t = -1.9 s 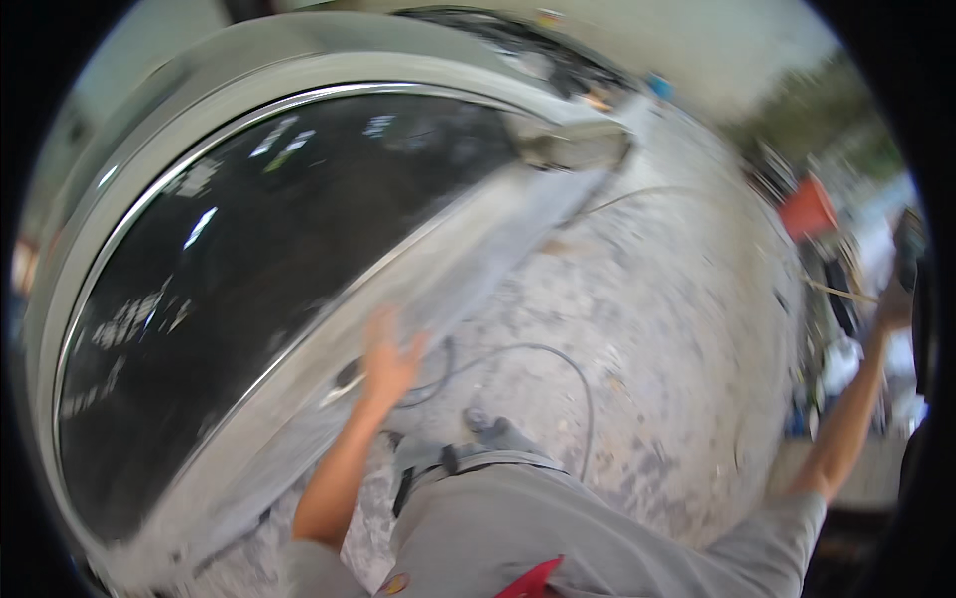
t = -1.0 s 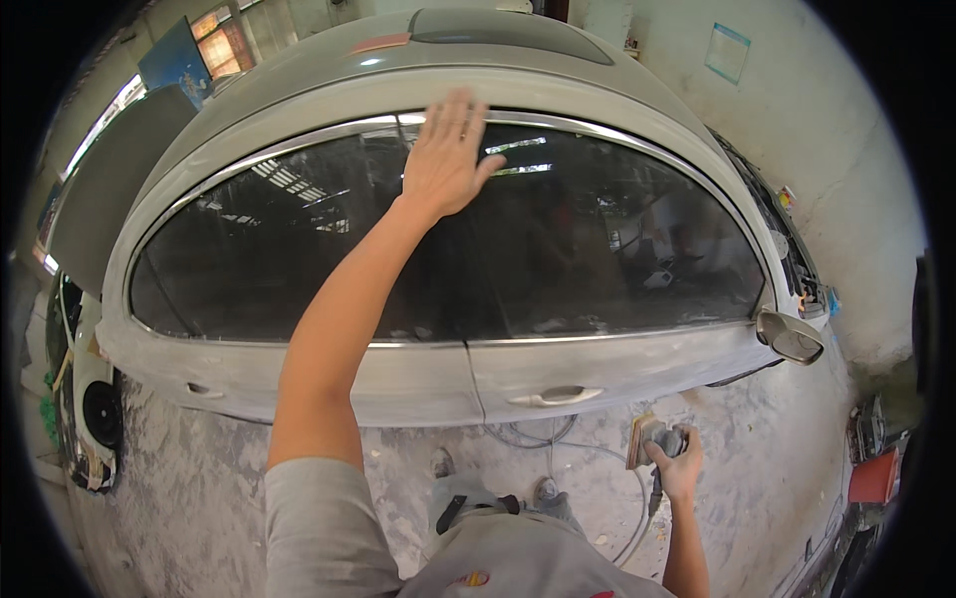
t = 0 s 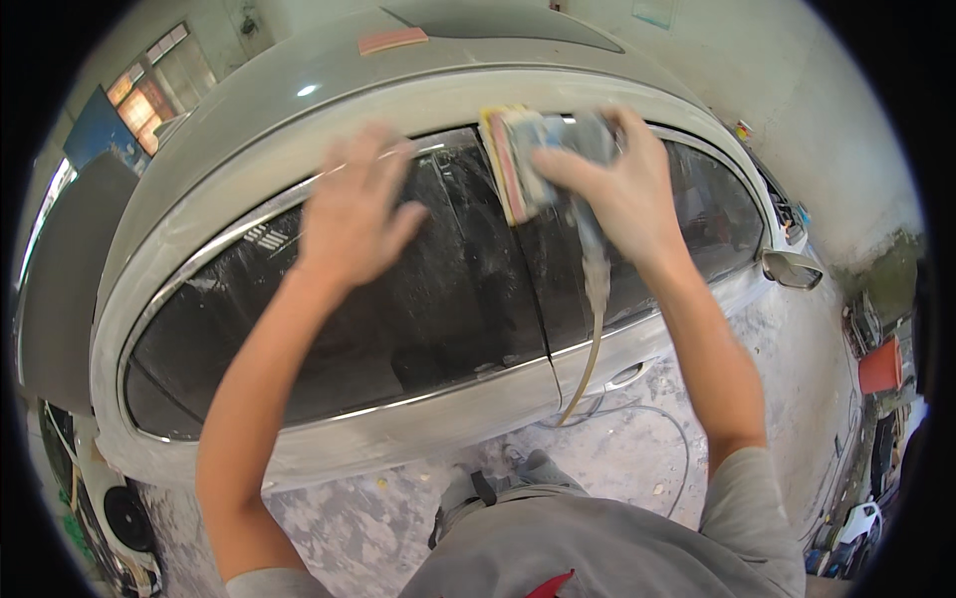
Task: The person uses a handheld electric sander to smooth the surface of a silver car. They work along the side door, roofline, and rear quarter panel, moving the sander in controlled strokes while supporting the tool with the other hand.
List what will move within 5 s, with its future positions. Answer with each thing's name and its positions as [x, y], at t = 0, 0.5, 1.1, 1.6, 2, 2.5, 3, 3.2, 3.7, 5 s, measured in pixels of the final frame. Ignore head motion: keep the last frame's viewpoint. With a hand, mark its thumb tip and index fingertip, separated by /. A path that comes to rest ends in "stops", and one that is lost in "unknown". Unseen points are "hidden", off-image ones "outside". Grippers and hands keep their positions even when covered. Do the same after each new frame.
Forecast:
blue-gray handheld sander: [550, 155] [425, 92] [244, 164] [409, 87] [274, 156] [511, 86] [362, 86] [513, 76] [563, 79] [104, 300]
yellow sandpaper pad: [494, 161] [385, 110] [226, 185] [378, 112] [247, 180] [475, 84] [337, 85] [482, 80] [531, 76] [98, 295]
long air hose: [589, 366] [535, 336] [335, 387] [512, 382] [437, 364] [554, 304] [441, 305] [536, 291] [580, 280] [150, 433]
left hand: [407, 215]/[398, 156] [158, 249]/[152, 234] [160, 249]/[153, 233] [160, 251]/[152, 234] [158, 246]/[151, 231] [158, 247]/[148, 235] [152, 248]/[145, 237] [149, 249]/[144, 240] [157, 251]/[145, 239] [101, 335]/[98, 320]
right hand: [542, 159]/[574, 125] [378, 87]/[434, 62] [213, 172]/[240, 142] [370, 89]/[400, 79] [240, 163]/[271, 134] [464, 58]/[519, 53] [350, 107]/[382, 70] [495, 66]/[553, 59] [541, 68]/[601, 49] [106, 317]/[104, 277]

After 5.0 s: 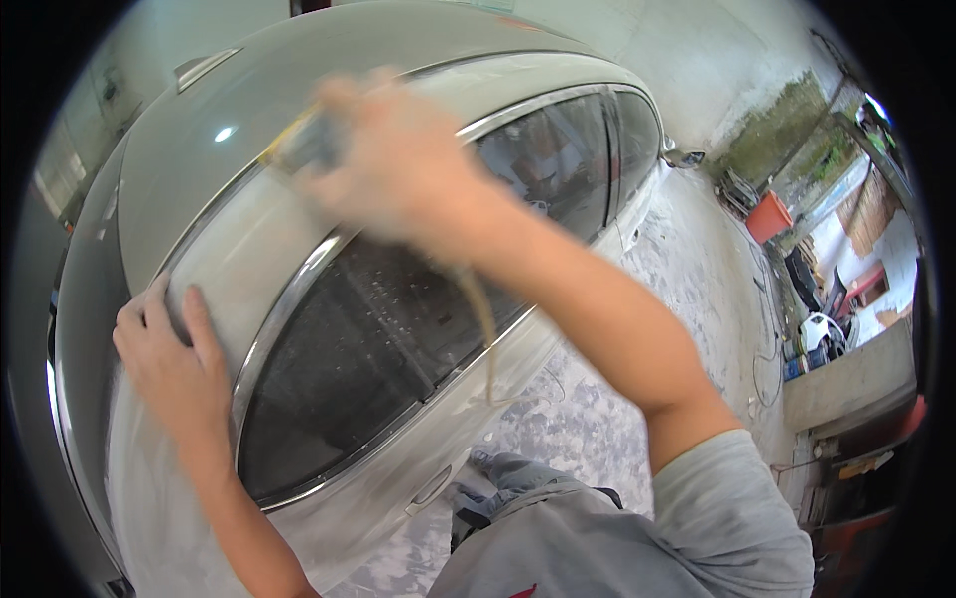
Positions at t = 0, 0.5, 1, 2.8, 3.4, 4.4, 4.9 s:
blue-gray handheld sander: [314, 145] [227, 234] [459, 80] [159, 282] [520, 62] [290, 170] [105, 514]
yellow sandpaper pad: [284, 141] [201, 235] [430, 97] [155, 319] [491, 80] [270, 206] [95, 504]
long air hose: [488, 336] [456, 380] [602, 242] [421, 470] [653, 231] [494, 397] outside
left hand: [187, 292]/[162, 275] [173, 295]/[166, 271] [168, 315]/[155, 296] [176, 408]/[133, 369] [159, 407]/[121, 391] [190, 442]/[123, 401] [151, 547]/[115, 526]
right hand: [313, 175]/[345, 99] [242, 260]/[247, 194] [445, 89]/[462, 46] [169, 313]/[184, 244] [499, 62]/[498, 37] [275, 177]/[298, 122] [115, 525]/[102, 501]

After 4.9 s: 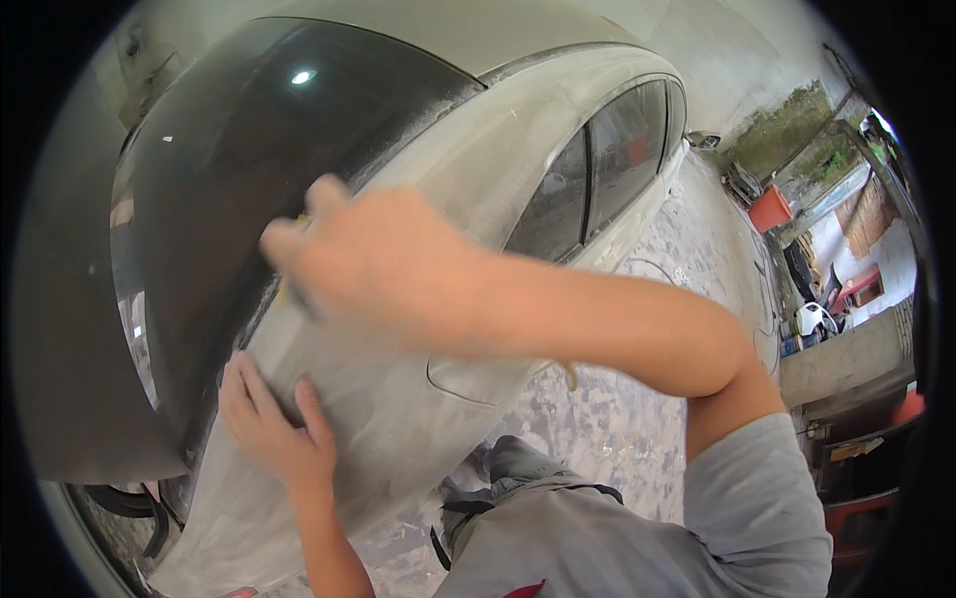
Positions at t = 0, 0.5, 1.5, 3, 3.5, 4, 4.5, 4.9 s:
blue-gray handheld sander: [303, 277] [454, 133] [502, 115] [613, 72] [550, 85] [279, 403] [273, 476] [266, 459]
yellow sandpaper pad: [287, 262] [432, 154] [473, 102] [598, 61] [516, 89] [240, 378] [242, 459] [234, 432]
long air hose: [569, 374] [603, 320] [567, 318] [637, 199] [616, 235] [527, 475] [511, 529] [487, 563]
left hand: [304, 380]/[243, 354] [276, 415]/[228, 395] [281, 386]/[241, 361] [341, 270]/[290, 235] [370, 256]/[325, 214] [298, 477]/[240, 455] [204, 549]/[167, 547] [219, 527]/[180, 517]
right hand: [317, 295]/[315, 252] [442, 141]/[464, 87] [486, 130]/[523, 97] [609, 54]/[623, 48] [542, 83]/[555, 54] [294, 423]/[264, 386] [289, 509]/[267, 474] [263, 476]/[266, 439]

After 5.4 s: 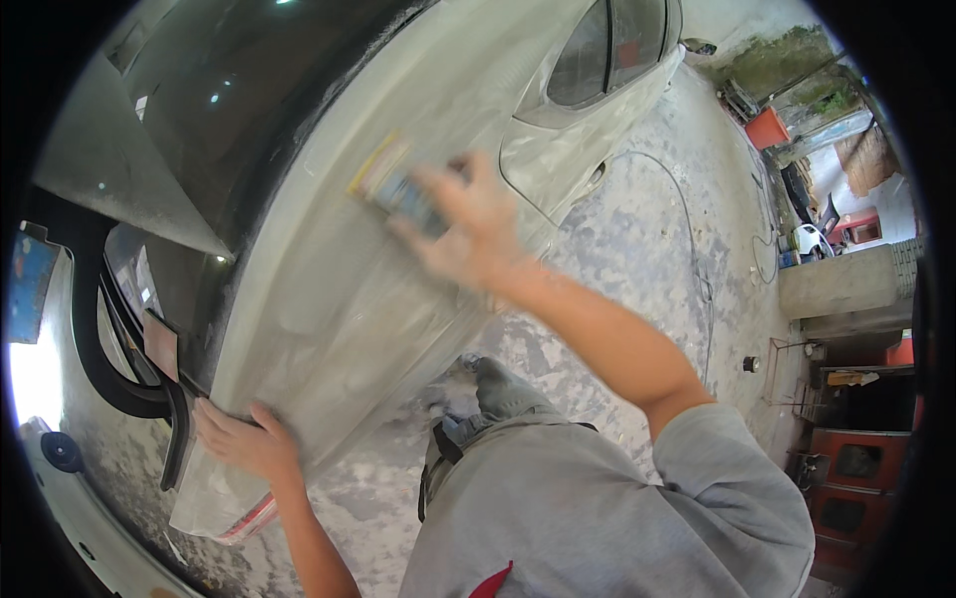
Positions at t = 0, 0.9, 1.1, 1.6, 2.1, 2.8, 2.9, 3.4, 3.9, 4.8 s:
blue-gray handheld sander: [406, 194] [525, 42] [487, 97] [495, 99] [294, 384] [452, 433] [488, 481] outside outside outside
yellow sandpaper pad: [375, 166] [505, 18] [464, 69] [459, 90] [261, 373] [434, 421] [473, 470] outside hidden hidden
long air hose: [690, 239] [568, 196] [561, 213] [527, 242] [505, 404] [490, 512] [507, 542] outside outside outside
left hand: [253, 395]/[199, 395] [356, 229]/[304, 170] [376, 196]/[328, 138] [302, 416]/[244, 428] [199, 503]/[179, 513] [422, 517]/[383, 491] [480, 535]/[450, 504] outside outside outside
right hand: [403, 224]/[411, 173] [513, 55]/[547, 29] [475, 122]/[495, 77] [479, 116]/[501, 73] [307, 397]/[278, 369] [438, 451]/[474, 418] [474, 497]/[509, 469] outside/[518, 583] [545, 578]/[558, 554] outside/[560, 593]

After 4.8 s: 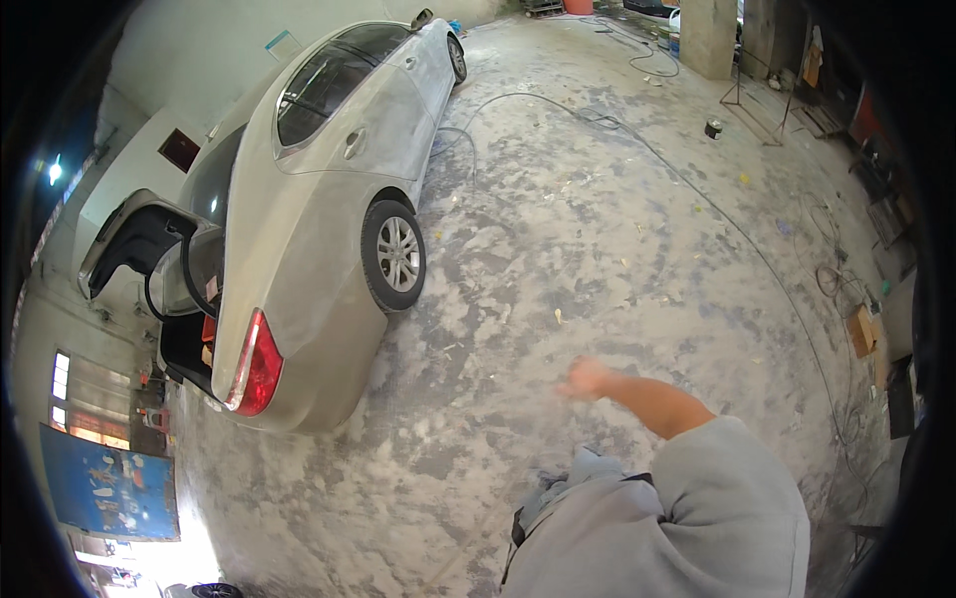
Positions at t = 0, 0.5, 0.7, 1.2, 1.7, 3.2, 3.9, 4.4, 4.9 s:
blue-gray handheld sander: [391, 477] [458, 432] [566, 377] [361, 481] [291, 504] [229, 484] [247, 506] [205, 525] [192, 497]
yellow sandpaper pad: hidden hidden hidden [345, 488] [275, 512] [231, 496] [223, 501] [208, 545] [192, 506]
long air hose: [466, 546] [567, 463] [678, 483] [557, 461] [370, 502] [248, 508] [231, 523] [220, 532] [186, 475]
left hand: outside/[286, 593] [446, 410]/[453, 417] [592, 380]/[590, 391] [383, 476]/[388, 480] [331, 504]/[321, 496] [250, 513]/[248, 512] [222, 507]/[223, 496] [202, 554]/[202, 533] [184, 515]/[191, 493]
right hand: [554, 392]/[580, 386] [731, 503]/[736, 495] [751, 564]/[754, 567] [639, 405]/[656, 395] [289, 529]/[277, 495] [226, 491]/[227, 474] [250, 513]/[242, 500] [208, 533]/[199, 518] [194, 510]/[188, 487]

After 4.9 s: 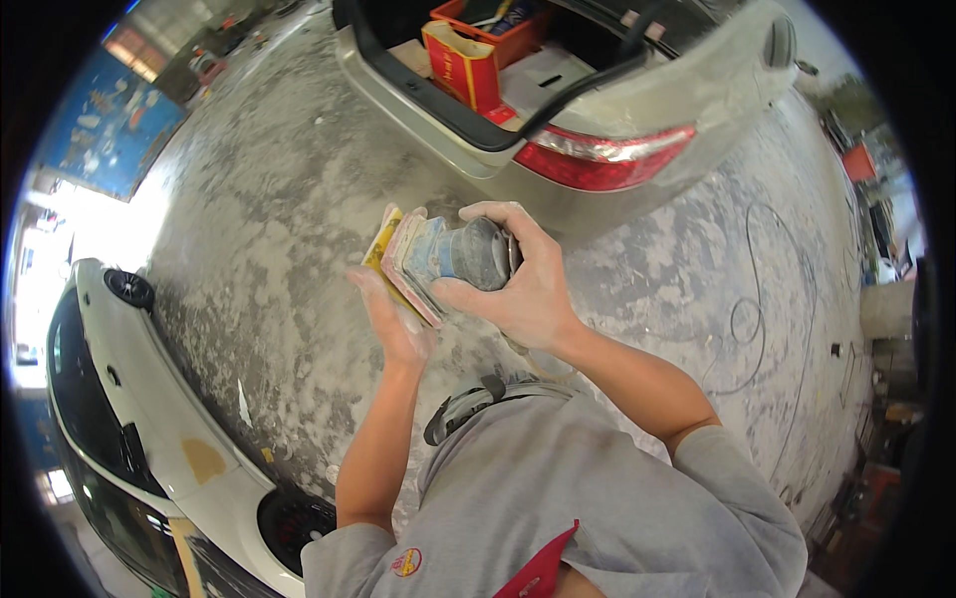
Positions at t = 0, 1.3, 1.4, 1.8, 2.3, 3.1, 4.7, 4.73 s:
blue-gray handheld sander: [460, 257] [665, 228] [662, 217] [635, 219] [634, 211] [641, 195] [630, 200] [631, 200]
yellow sandpaper pad: [382, 254] [653, 215] [652, 205] [632, 208] [631, 200] [638, 184] [629, 189] [631, 189]
long air hose: [742, 321] [660, 296] [651, 278] [685, 283] [636, 267] [629, 262] [624, 269] [624, 268]
left hand: [342, 270]/[392, 215] [595, 213]/[559, 188] [591, 208]/[557, 184] [590, 202]/[556, 185] [588, 200]/[554, 183] unknown
right hand: [438, 293]/[461, 220] [656, 232]/[674, 228] [652, 220]/[671, 217] [624, 222]/[643, 212] [625, 215]/[642, 205] [632, 197]/[652, 190] [618, 205]/[637, 199] [620, 204]/[639, 198]

